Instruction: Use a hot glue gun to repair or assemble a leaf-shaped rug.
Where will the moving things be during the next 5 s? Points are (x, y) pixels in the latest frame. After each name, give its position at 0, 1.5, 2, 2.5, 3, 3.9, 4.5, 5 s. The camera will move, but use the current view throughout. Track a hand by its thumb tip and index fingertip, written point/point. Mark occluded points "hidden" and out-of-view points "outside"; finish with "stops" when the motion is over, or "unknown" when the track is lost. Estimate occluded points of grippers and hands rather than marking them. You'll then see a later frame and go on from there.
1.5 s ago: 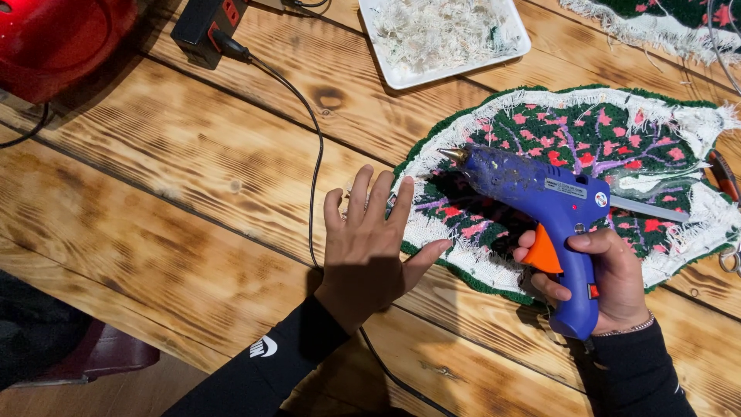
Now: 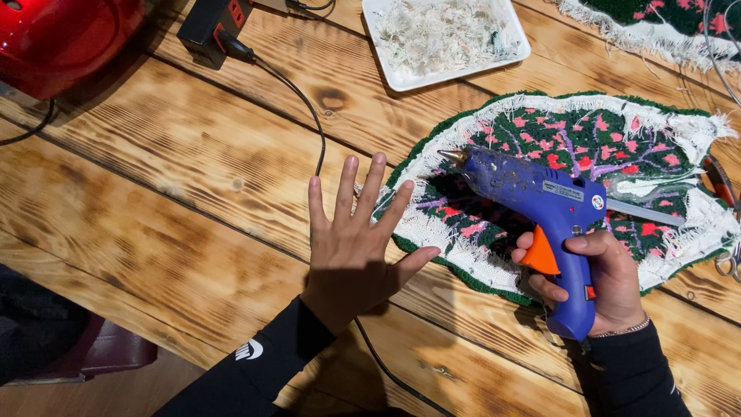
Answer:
left hand: (437, 248)/(405, 180) (442, 253)/(414, 183) (438, 244)/(403, 178) (436, 243)/(403, 173) (433, 242)/(407, 177) (434, 236)/(405, 167) (433, 234)/(403, 173) (431, 229)/(406, 172)

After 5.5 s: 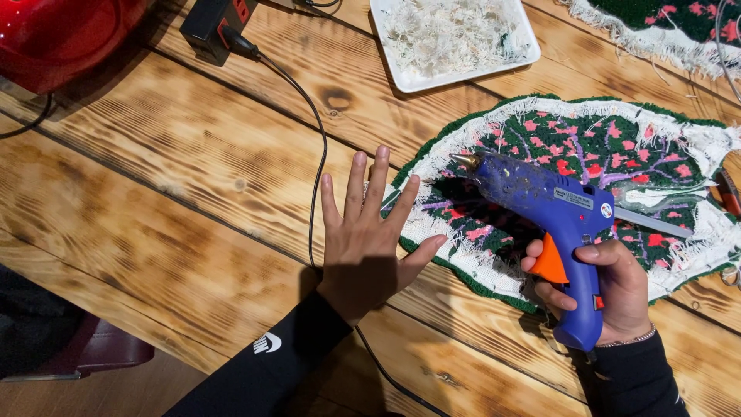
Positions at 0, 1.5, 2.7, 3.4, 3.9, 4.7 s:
left hand: (442, 237)/(415, 175) (435, 227)/(416, 188) (409, 178)/(391, 134) (411, 171)/(382, 126) (382, 180)/(375, 150) (375, 194)/(368, 188)
right hand: (589, 248)/(539, 225) (586, 249)/(537, 227) (584, 245)/(535, 226) (580, 244)/(531, 228) (573, 248)/(527, 226) (579, 251)/(527, 236)

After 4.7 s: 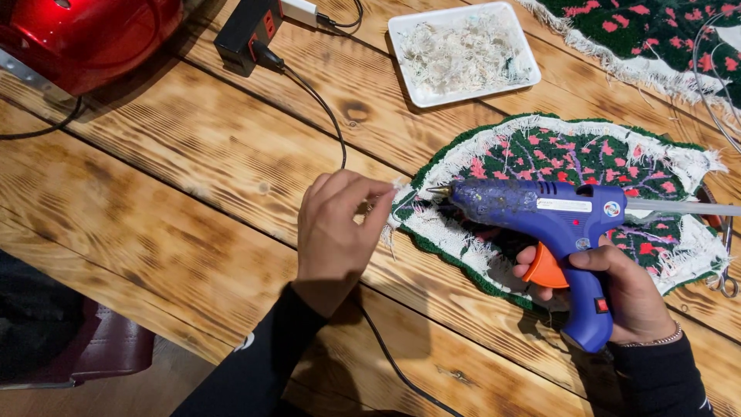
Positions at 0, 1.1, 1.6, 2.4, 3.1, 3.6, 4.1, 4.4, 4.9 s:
blue hot glue gun with orange trigger: (556, 220) (568, 215) (567, 214) (560, 215) (531, 222) stops
left hand: (393, 200)/(386, 193) (434, 235)/(416, 207) (430, 228)/(415, 204) (457, 268)/(429, 209) (448, 292)/(420, 224) (449, 295)/(419, 223) (447, 297)/(419, 227) stops
right hand: (580, 258)/(531, 244) (591, 248)/(544, 230) (591, 248)/(543, 229) (585, 249)/(536, 228) (542, 243)/(510, 239) (538, 248)/(509, 251) (539, 251)/(513, 244) (536, 253)/(512, 244) (533, 257)/(518, 245)

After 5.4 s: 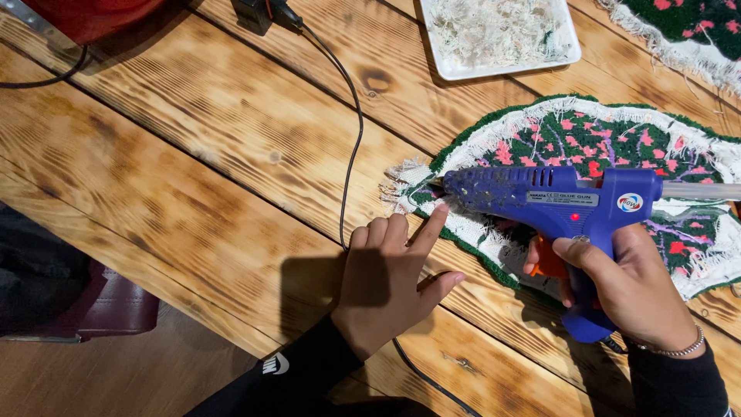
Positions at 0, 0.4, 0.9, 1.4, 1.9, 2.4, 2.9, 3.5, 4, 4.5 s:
blue hot glue gun with orange trigger: (563, 212) (566, 210) (565, 218) (557, 223) (567, 223) (560, 222) (564, 222) (562, 226) (568, 229) (584, 217)
left hand: (461, 281)/(440, 207) (460, 280)/(439, 208) (461, 279)/(440, 207) (460, 278)/(438, 208) (460, 278)/(441, 206) (459, 276)/(442, 204) (459, 277)/(443, 204) (458, 276)/(441, 206) (431, 238)/(414, 210) (420, 175)/(414, 173)
right hand: (562, 243)/(546, 235) (565, 241)/(548, 236) (564, 251)/(552, 245) (556, 256)/(548, 244) (563, 255)/(544, 249) (556, 249)/(537, 250) (559, 252)/(544, 250) (563, 259)/(546, 242) (572, 262)/(548, 253) (597, 247)/(552, 238)

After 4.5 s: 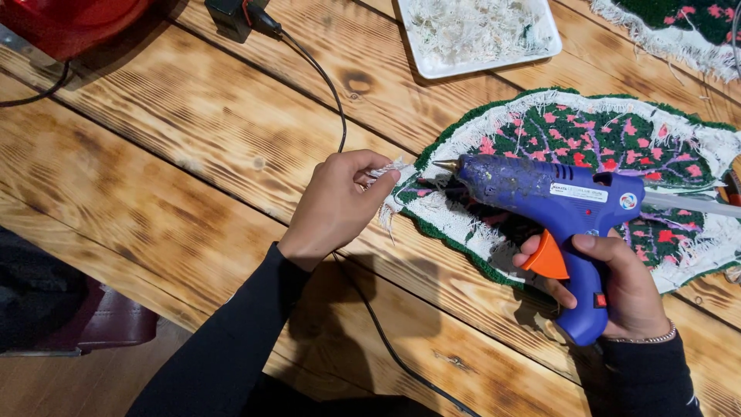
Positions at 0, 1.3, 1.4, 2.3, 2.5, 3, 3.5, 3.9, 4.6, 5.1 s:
blue hot glue gun with orange trigger: (567, 208) (548, 213) (552, 211) (566, 209) (574, 210) stops
left hand: (399, 175)/(395, 173) (384, 166)/(381, 176) (384, 165)/(381, 176) (395, 167)/(397, 179) (399, 170)/(399, 171) (414, 187)/(414, 170) (422, 200)/(416, 178) (449, 237)/(422, 181) (444, 248)/(420, 184) (445, 240)/(411, 179)
right hand: (581, 238)/(537, 230) (549, 244)/(526, 218) (553, 246)/(528, 218) (564, 241)/(539, 207) (582, 243)/(544, 213) (603, 236)/(558, 234) (606, 235)/(557, 224) (606, 236)/(556, 227) stops

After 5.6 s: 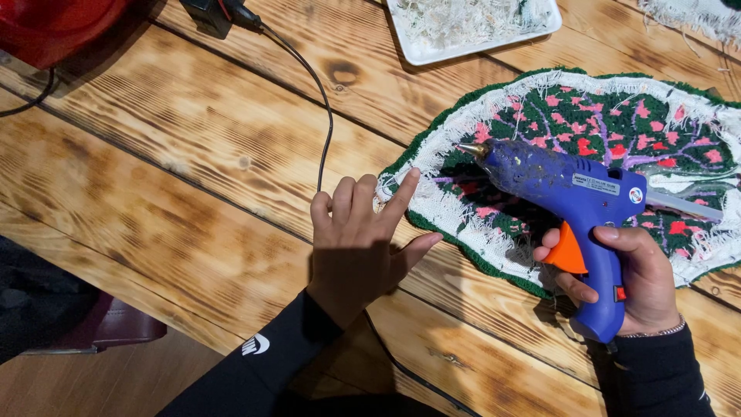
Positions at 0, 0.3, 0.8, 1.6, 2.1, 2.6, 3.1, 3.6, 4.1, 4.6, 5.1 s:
left hand: (440, 239)/(411, 169) (438, 236)/(407, 168) (443, 244)/(411, 173) (427, 245)/(400, 178) (444, 240)/(398, 174) (442, 232)/(402, 162) (442, 233)/(401, 161) (435, 233)/(405, 159) (436, 233)/(400, 160) (439, 235)/(405, 161) (452, 237)/(415, 163)

